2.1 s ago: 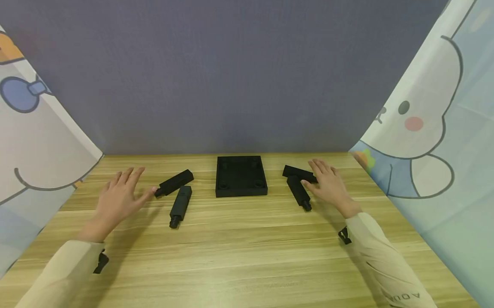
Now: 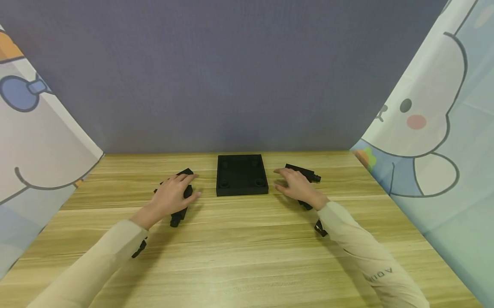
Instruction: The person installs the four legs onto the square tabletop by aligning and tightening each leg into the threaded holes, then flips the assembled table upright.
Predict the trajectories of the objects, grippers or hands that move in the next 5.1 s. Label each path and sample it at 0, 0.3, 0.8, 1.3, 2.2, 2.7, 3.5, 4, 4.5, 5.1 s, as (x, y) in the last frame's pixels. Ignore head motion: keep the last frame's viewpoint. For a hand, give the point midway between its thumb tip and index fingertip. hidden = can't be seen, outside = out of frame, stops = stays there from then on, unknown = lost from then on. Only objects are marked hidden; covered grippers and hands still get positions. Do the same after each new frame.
black square tabletop: (242, 175) (242, 175) (242, 175) (242, 175) (241, 175) (241, 176) (241, 180) (241, 184) stops
left hand: (195, 186) (202, 186) (213, 186) (219, 188) (221, 188) (221, 189) (220, 196) (219, 201) (220, 204) (220, 205)
right hand: (274, 180) (270, 180) (264, 183) (262, 185) (261, 186) (261, 187) (261, 194) (263, 198) stops

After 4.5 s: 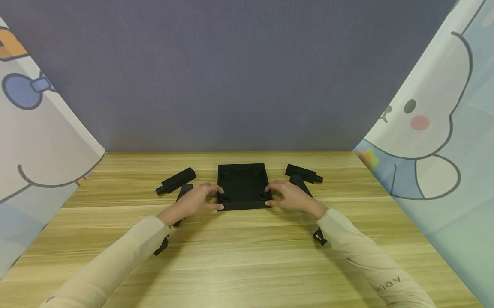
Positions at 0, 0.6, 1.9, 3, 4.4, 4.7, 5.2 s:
right hand: (265, 202) (265, 202) (285, 179) (296, 181) (293, 182) stops

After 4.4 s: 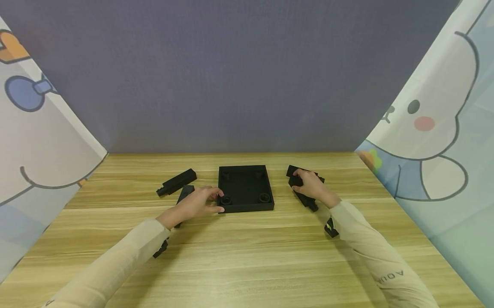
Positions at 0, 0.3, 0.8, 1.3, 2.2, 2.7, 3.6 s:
black table leg: (303, 192) (303, 192) (303, 192) (303, 189) (300, 181) (296, 176) (287, 167)
right hand: (294, 183) (293, 183) (293, 180) (294, 177) (295, 169) (293, 164) (286, 155)

